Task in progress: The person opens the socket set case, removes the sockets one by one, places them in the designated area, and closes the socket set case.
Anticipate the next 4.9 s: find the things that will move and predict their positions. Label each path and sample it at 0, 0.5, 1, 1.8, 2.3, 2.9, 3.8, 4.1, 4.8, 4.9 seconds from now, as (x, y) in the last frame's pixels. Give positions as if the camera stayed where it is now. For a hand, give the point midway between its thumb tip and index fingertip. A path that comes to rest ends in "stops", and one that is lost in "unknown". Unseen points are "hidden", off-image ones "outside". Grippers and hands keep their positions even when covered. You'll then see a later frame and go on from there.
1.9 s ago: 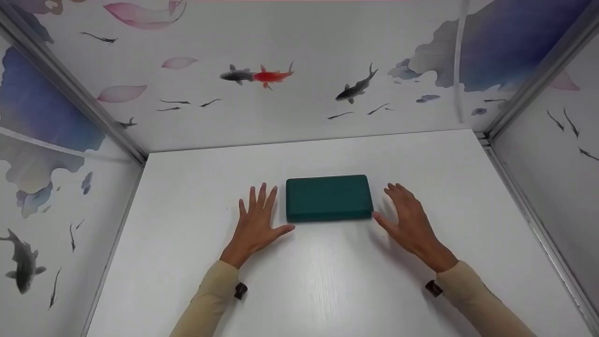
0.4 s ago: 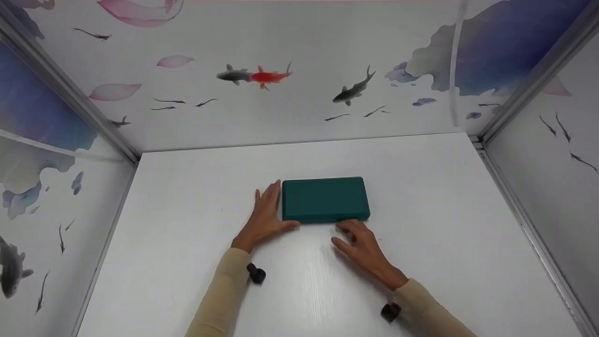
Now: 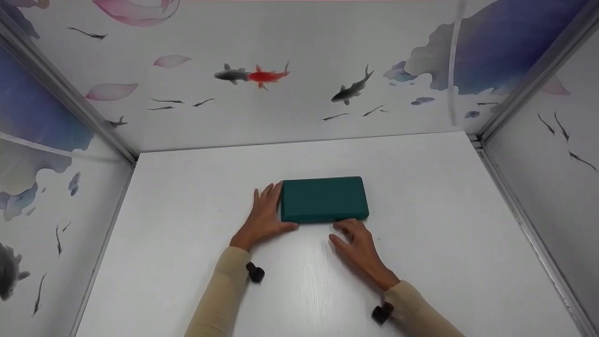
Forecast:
green plastic socket set case: (324, 199) (325, 199) (326, 199) (325, 199) (325, 199) (324, 200) (325, 208) (325, 213) stops
right hand: (336, 232) (336, 230) (330, 222) (330, 217) (330, 217) (328, 224) (330, 231) (331, 235) (345, 235) (354, 230)

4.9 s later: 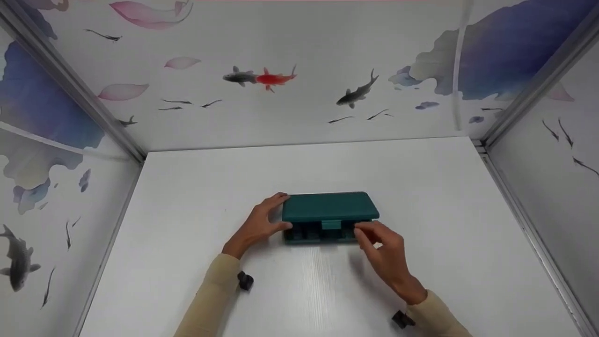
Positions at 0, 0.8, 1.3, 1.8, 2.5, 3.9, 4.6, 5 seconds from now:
left hand: (296, 210) (296, 215) (300, 223) (299, 225) stops
right hand: (357, 231) (376, 214) (375, 199) (375, 178) (370, 174) (366, 179) (367, 181) (362, 177)

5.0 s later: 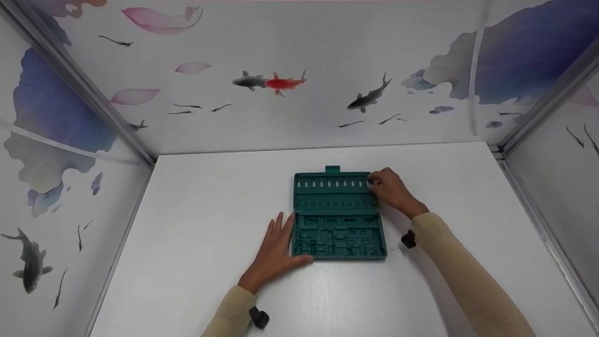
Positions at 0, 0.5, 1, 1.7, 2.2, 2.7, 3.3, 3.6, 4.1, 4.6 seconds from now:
small metal bit socket: (369, 183) (369, 183) (369, 184) (369, 182) (368, 182) (367, 182) (369, 182) (369, 182) (372, 178) (389, 189)
right hand: (373, 183) (370, 183) (371, 183) (371, 182) (372, 183) (372, 183) (374, 184) (374, 184) (376, 180) (392, 189)

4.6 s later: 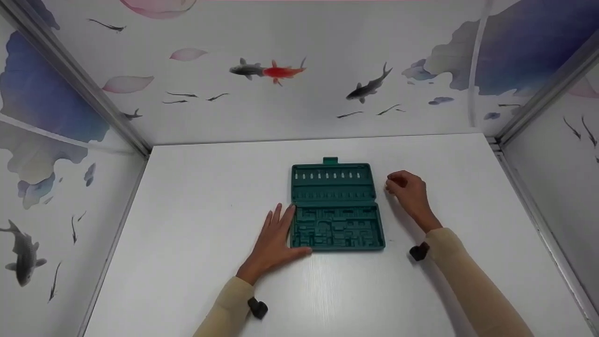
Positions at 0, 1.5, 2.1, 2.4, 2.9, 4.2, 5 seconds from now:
small metal bit socket: (387, 180) (399, 192) (401, 191) (401, 192) hidden (400, 193) (400, 193)
right hand: (390, 180) (402, 193) (403, 194) (404, 193) (381, 182) (361, 177) (364, 176)

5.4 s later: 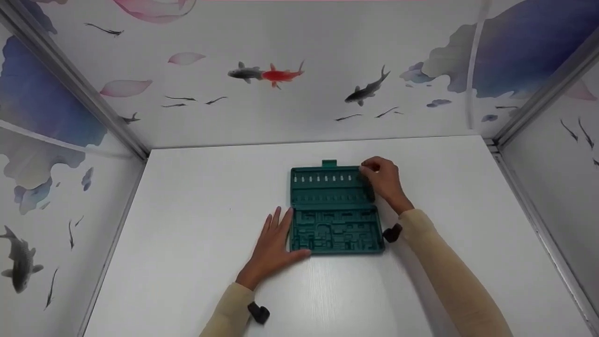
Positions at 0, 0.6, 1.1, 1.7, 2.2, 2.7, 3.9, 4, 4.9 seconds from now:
small metal bit socket: (361, 167) (393, 175) (413, 189) (410, 193) stops
right hand: (365, 169) (395, 175) (414, 191) (414, 196) (412, 197) (414, 195) (354, 178) stops

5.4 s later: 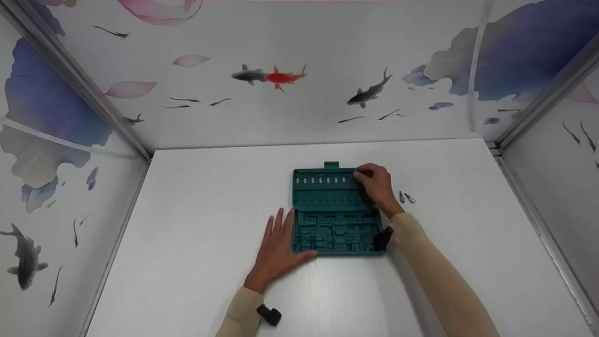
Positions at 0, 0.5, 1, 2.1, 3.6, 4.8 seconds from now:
small metal bit socket: (356, 172) (382, 174) (413, 184) (412, 195) hidden (408, 197)
right hand: (359, 174) (385, 175) (414, 185) (417, 195) (371, 184) (348, 180)

